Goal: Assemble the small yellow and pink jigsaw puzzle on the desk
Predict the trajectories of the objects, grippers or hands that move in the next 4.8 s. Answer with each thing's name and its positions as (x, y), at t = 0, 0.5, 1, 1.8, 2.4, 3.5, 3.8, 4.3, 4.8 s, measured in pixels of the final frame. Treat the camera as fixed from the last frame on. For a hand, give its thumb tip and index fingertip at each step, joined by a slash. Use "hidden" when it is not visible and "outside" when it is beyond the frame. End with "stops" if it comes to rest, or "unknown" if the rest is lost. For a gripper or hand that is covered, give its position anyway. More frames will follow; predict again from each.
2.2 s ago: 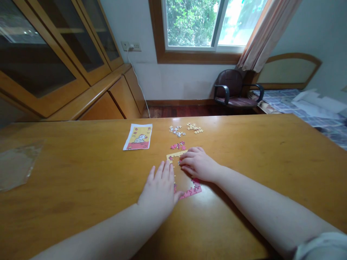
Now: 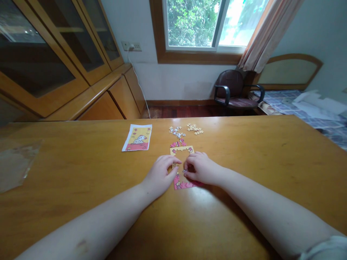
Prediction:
left hand: (176, 167)/(181, 165) (176, 168)/(181, 164) (176, 168)/(181, 166) (178, 170)/(180, 171) (176, 166)/(178, 168) (172, 170)/(175, 155) stops
right hand: (185, 175)/(186, 171) (184, 176)/(185, 171) (186, 182)/(186, 177) (185, 171)/(185, 172) (183, 173)/(181, 173) (184, 180)/(183, 181) (184, 180)/(183, 181) (184, 179)/(182, 181) (183, 163)/(182, 152)

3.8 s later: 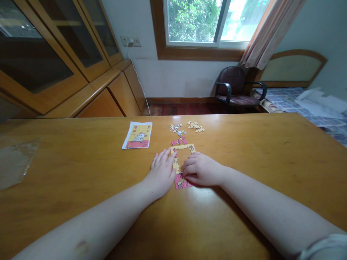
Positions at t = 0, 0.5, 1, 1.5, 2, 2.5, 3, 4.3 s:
left hand: (173, 168)/(175, 154) (173, 168)/(175, 154) (174, 168)/(176, 154) (176, 168)/(176, 154) (176, 168)/(176, 154) (176, 168)/(176, 153) (177, 167)/(175, 152) (180, 166)/(183, 162)
right hand: (185, 178)/(183, 179) (184, 178)/(183, 179) (184, 161)/(183, 150) (186, 154)/(184, 142) (177, 156)/(177, 140) (188, 148)/(188, 138) (205, 144)/(203, 140) (195, 153)/(194, 153)

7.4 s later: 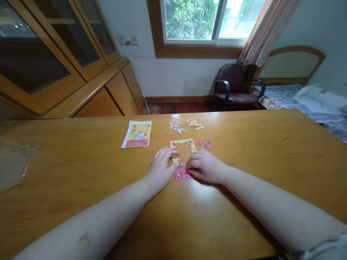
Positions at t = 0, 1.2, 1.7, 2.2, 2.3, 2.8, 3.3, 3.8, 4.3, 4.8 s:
pink puzzle piece: (208, 147) (208, 147) (208, 147) (209, 147) (209, 147) (209, 147) (210, 149) (210, 154) (206, 165) (206, 163)
left hand: (172, 163)/(178, 155) (173, 170)/(180, 176) (176, 170)/(183, 167) (185, 176)/(183, 163) (186, 180)/(183, 164) (185, 178)/(181, 166) (184, 176)/(180, 166) (183, 174)/(178, 165) stops
right hand: (188, 172)/(187, 172) (187, 180)/(187, 175) (187, 179)/(187, 174) (199, 147)/(199, 149) (205, 142)/(204, 144) (215, 145)/(213, 147) (211, 150)/(215, 153) (212, 153)/(215, 154) (209, 167)/(211, 167) (210, 171)/(209, 169)

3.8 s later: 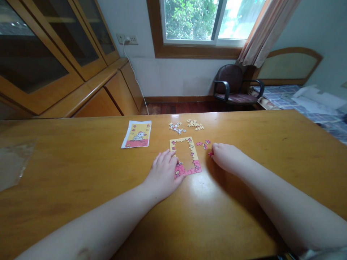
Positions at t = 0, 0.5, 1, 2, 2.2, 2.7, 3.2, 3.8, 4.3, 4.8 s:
pink puzzle piece: (210, 154) (207, 165) (206, 163) (185, 165) (185, 164) (184, 167) stops
left hand: (183, 174)/(178, 165) (183, 172)/(177, 164) (183, 173)/(178, 164) (183, 165)/(183, 172) (181, 164)/(181, 171) (179, 168)/(182, 163) (182, 171)/(182, 165) stops
right hand: (212, 153)/(215, 154) (209, 168)/(211, 167) (210, 172)/(209, 169) (186, 167)/(189, 166) (190, 169)/(187, 170) stops

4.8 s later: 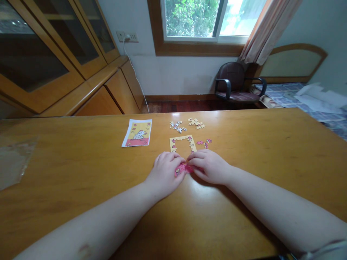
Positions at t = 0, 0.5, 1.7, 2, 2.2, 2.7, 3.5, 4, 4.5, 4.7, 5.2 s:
pink puzzle piece: (200, 142) (200, 142) (200, 146) (192, 163) (190, 162) (186, 166) (191, 165) stops
left hand: (184, 170)/(185, 164) (185, 173)/(186, 169) (184, 170)/(186, 163) (185, 166)/(185, 169) (184, 167)/(183, 169) (181, 167)/(181, 172) (185, 172)/(187, 169) (185, 173)/(187, 168) (185, 173)/(187, 168) (185, 173)/(188, 168) (187, 180)/(192, 167)
right hand: (192, 168)/(188, 168) (210, 138)/(207, 138) (202, 148)/(201, 147) (192, 165)/(192, 163) (191, 163)/(193, 163) (191, 172)/(190, 174) (197, 166)/(194, 169) (196, 167)/(192, 170) (196, 167)/(192, 170) (197, 160)/(198, 165) (198, 161)/(205, 168)

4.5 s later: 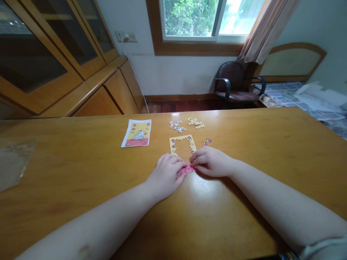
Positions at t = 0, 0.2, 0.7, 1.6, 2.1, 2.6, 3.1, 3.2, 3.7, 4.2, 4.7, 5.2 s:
pink and white puzzle piece with black lines: (206, 145) (206, 145) (206, 145) (206, 145) (205, 143) (203, 149) (195, 153) (193, 156) (186, 164) stops
left hand: (185, 173)/(187, 168) (185, 173)/(188, 168) (187, 180)/(192, 166) (187, 182)/(184, 187) (190, 192)/(182, 195) (191, 192)/(183, 195) (186, 172)/(185, 175) (183, 166)/(182, 168) (183, 166)/(181, 171) (183, 162)/(180, 168) (178, 167)/(178, 161) (180, 169)/(181, 164)
right hand: (196, 167)/(192, 170) (197, 160)/(198, 165) (197, 161)/(205, 168) (213, 138)/(210, 139) (207, 146)/(203, 145) (204, 151)/(204, 151) (199, 154)/(199, 155) (196, 157)/(195, 157) (189, 165)/(189, 164) (192, 162)/(190, 162) stops

